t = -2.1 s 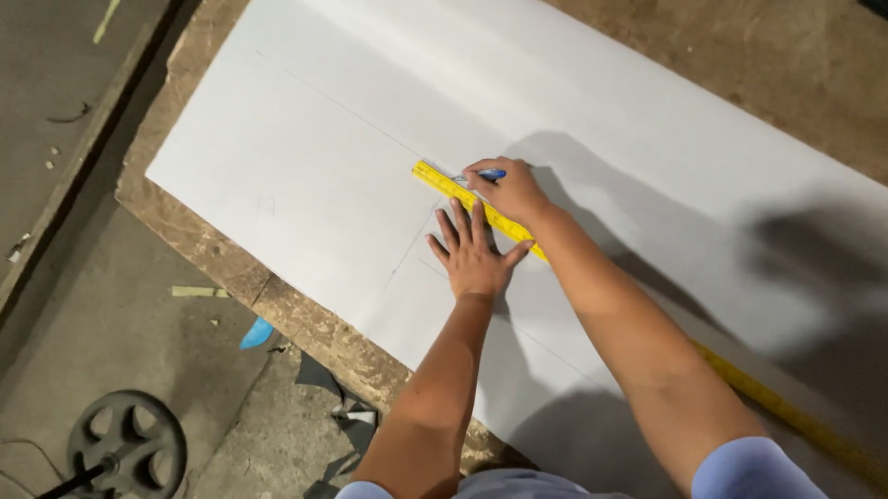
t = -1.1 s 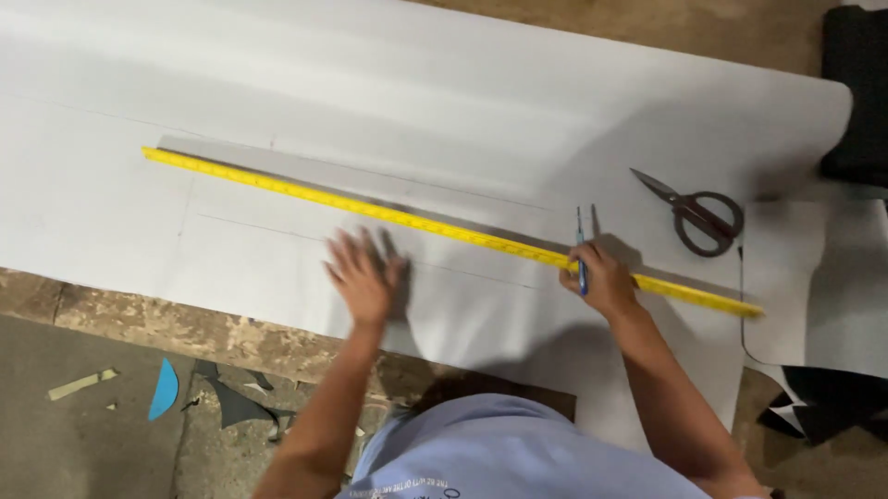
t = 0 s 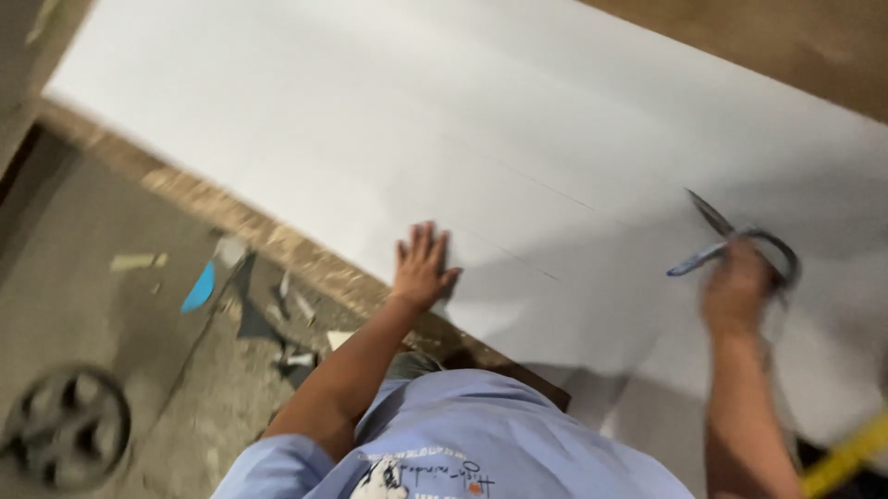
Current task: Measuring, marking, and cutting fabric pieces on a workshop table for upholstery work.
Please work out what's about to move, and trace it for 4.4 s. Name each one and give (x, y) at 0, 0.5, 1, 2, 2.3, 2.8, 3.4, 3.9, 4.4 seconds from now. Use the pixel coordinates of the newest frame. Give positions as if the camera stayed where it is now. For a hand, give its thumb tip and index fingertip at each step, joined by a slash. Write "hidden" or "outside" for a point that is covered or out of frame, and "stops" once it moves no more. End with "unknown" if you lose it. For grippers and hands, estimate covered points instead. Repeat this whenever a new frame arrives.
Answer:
blue pen: (705, 255) (689, 225) hidden hidden hidden hidden hidden hidden hidden
large scissors with dark red handles: (742, 245) (704, 266) (377, 267) (201, 202) (214, 208) (161, 188) (175, 186) (199, 165) (217, 135)
left hand: (459, 267)/(444, 230) (366, 296)/(366, 269) (238, 274)/(241, 272) (221, 182)/(225, 183) (223, 189)/(222, 188) (220, 186)/(216, 187) (208, 179)/(205, 183) (207, 177)/(204, 180) (190, 166)/(191, 172)
right hand: (718, 258)/(724, 244) (689, 255)/(713, 266) (384, 230)/(371, 253) (189, 195)/(213, 214) (201, 204)/(227, 220) (147, 175)/(177, 196) (171, 170)/(193, 195) (199, 155)/(212, 183) (216, 120)/(229, 153)

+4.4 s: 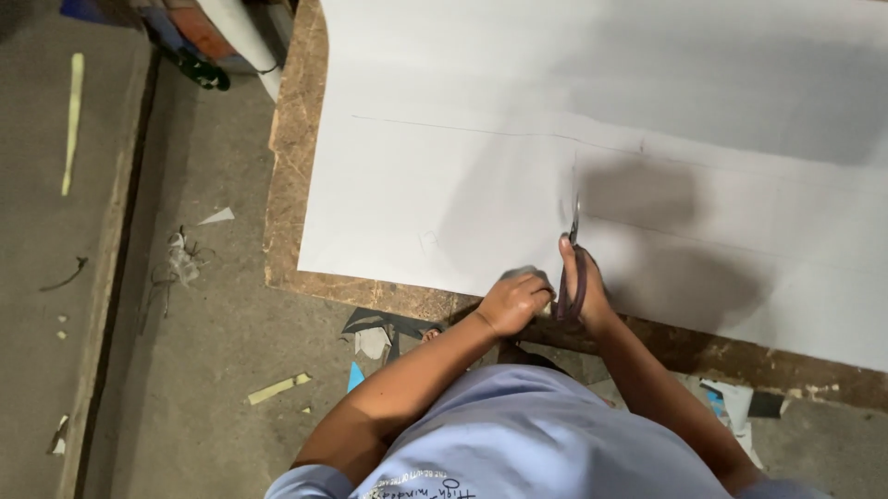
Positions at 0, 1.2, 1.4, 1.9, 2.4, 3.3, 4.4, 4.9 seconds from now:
large scissors with dark red handles: (573, 252) (583, 194) (588, 184) (642, 155) (630, 145) (538, 141) (352, 123) (684, 128)
rectangular black fabric piece with white backing: hidden hidden hidden hidden hidden hidden (431, 224) (508, 203)
left hand: (556, 296)/(546, 300) (548, 296)/(542, 304) (556, 278)/(548, 282) (563, 267)/(561, 250) (557, 278)/(564, 255) (555, 285)/(564, 262) (556, 294)/(563, 265) (615, 197)/(621, 175)
right hand: (562, 237)/(559, 264) (571, 170)/(567, 198) (577, 162)/(571, 192) (621, 165)/(638, 187) (618, 167)/(623, 166) (523, 161)/(534, 158) (338, 136)/(368, 133) (661, 121)/(679, 141)

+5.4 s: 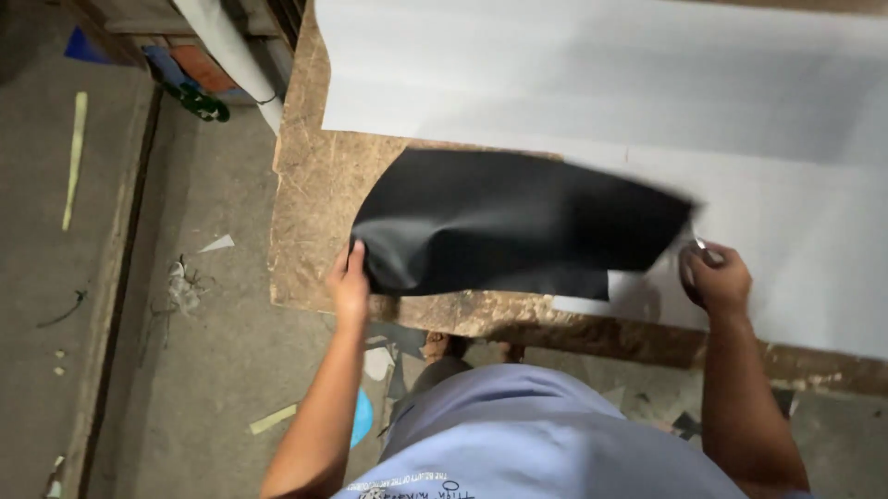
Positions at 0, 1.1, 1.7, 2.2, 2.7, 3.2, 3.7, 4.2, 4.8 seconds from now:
large scissors with dark red handles: (701, 256) (663, 257) stops
rectangular black fabric piece with white backing: (513, 222) (427, 237) (499, 230) (492, 229) (493, 231) (492, 230) (491, 233) (449, 250) (448, 250)
left hand: (363, 245)/(361, 243) (316, 273)/(303, 251) (512, 249)/(515, 221) (472, 242)/(463, 215) (469, 244)/(461, 217) (469, 243)/(461, 216) (443, 227)/(428, 196) (494, 242)/(497, 226) (514, 250)/(512, 238)
right hand: (690, 250)/(706, 247) (559, 288)/(572, 264) (542, 232)/(557, 240) (548, 225)/(558, 224) (554, 223)/(560, 227) (555, 219)/(559, 221) (551, 228)/(554, 229) (510, 267)/(520, 269) (515, 267)/(520, 267)

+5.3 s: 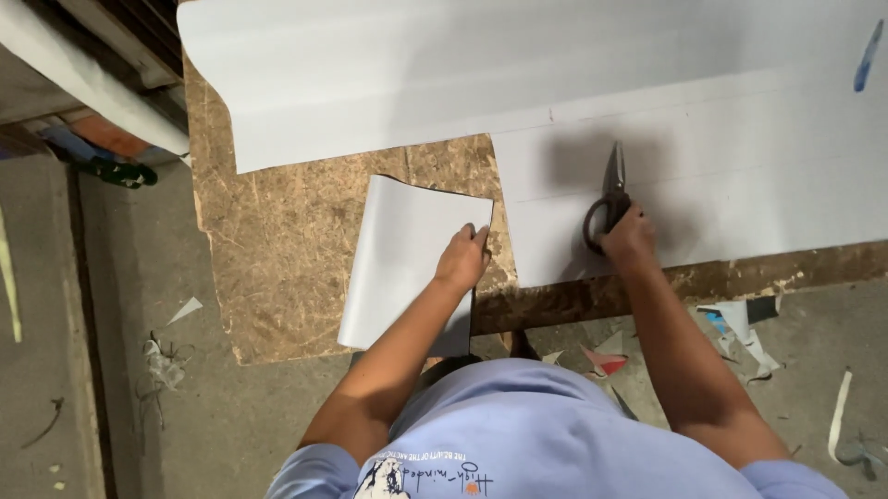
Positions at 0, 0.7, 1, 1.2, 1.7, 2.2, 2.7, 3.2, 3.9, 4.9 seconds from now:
large scissors with dark red handles: (613, 205) (510, 264) (508, 268) (509, 269) (519, 270) (537, 268) (547, 264) (553, 258) (513, 294) (525, 290)
left hand: (486, 252)/(486, 230) (489, 255)/(497, 236) (489, 258)/(497, 238) (489, 260)/(496, 239) (488, 263)/(496, 243) (490, 274)/(499, 254) (493, 284)/(502, 261) (495, 287)/(504, 264) (500, 290)/(506, 255) (498, 284)/(507, 263)
right hand: (600, 235)/(628, 207) (489, 247)/(505, 252) (485, 248)/(497, 259) (486, 246)/(496, 259) (497, 257)/(506, 266) (513, 273)/(533, 283) (525, 270)/(543, 277) (523, 260)/(539, 268) (486, 272)/(483, 272) (511, 268)/(511, 282)

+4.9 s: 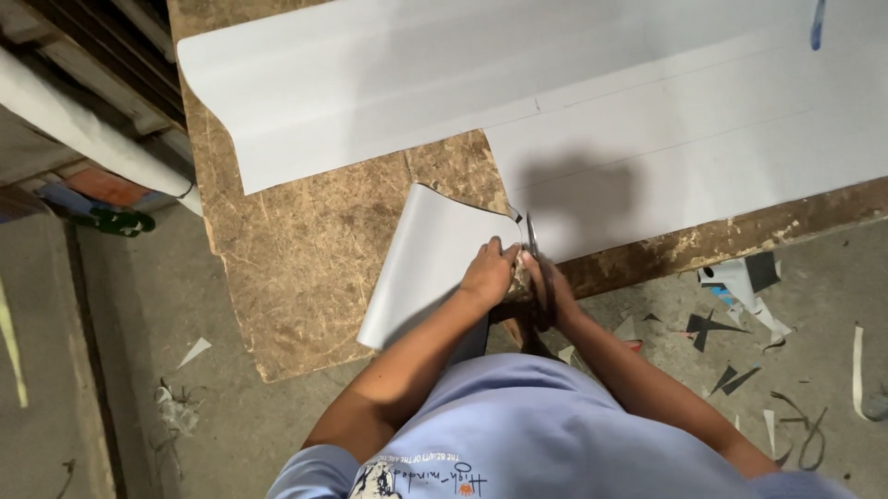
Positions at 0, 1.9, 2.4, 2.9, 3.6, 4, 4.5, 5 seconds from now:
large scissors with dark red handles: (537, 266) (563, 247) (563, 239) (795, 142) outside outside outside outside
left hand: (510, 267)/(515, 246) (652, 221)/(638, 195) (583, 236)/(533, 248) (821, 131)/(758, 140) (815, 195)/(821, 163) (823, 185)/(835, 163) (837, 173)/(847, 162) (836, 171)/(850, 159)
right hand: (521, 245)/(522, 262) outside (832, 61)/(813, 54) (784, 183)/(754, 149) outside/(866, 217) outside/(870, 175) outside/(857, 176) outside/(871, 169)

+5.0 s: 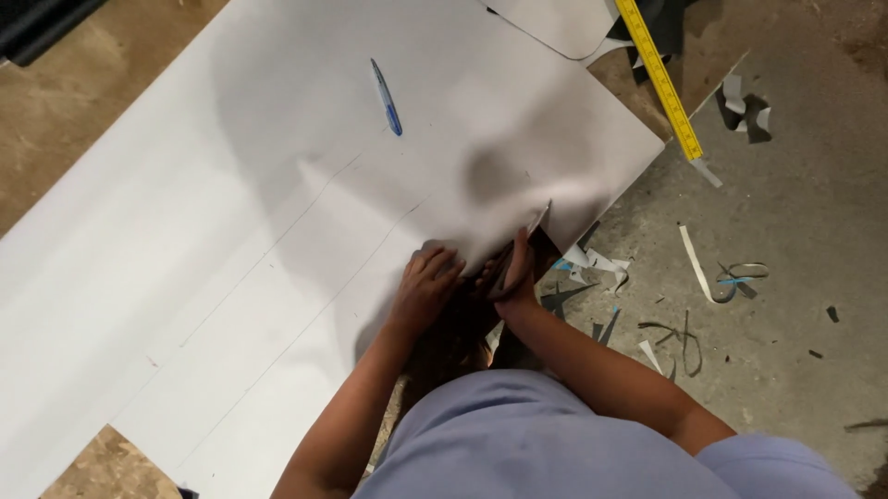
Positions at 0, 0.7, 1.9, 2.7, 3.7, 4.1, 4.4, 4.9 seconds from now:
large scissors with dark red handles: (519, 252) (527, 244) (609, 233) (582, 208) (541, 183) (568, 139) (568, 139) (546, 117)
large white-backed fabric sheet: (277, 236) (272, 240) (292, 241) (275, 247) (299, 268) (310, 203) (313, 207) (271, 270)
left hand: (460, 278)/(465, 263) (462, 280)/(464, 266) (545, 215)/(543, 217) (557, 212)/(556, 210) (539, 213)/(530, 210) (509, 174)/(478, 183) (499, 184)/(480, 188) (509, 186)/(501, 184)
right hand: (522, 229)/(499, 247) (540, 213)/(520, 230) (593, 235)/(597, 246) (561, 205)/(576, 223) (527, 185)/(516, 179) (541, 146)/(552, 164) (546, 151)/(553, 162) (539, 137)/(547, 138)

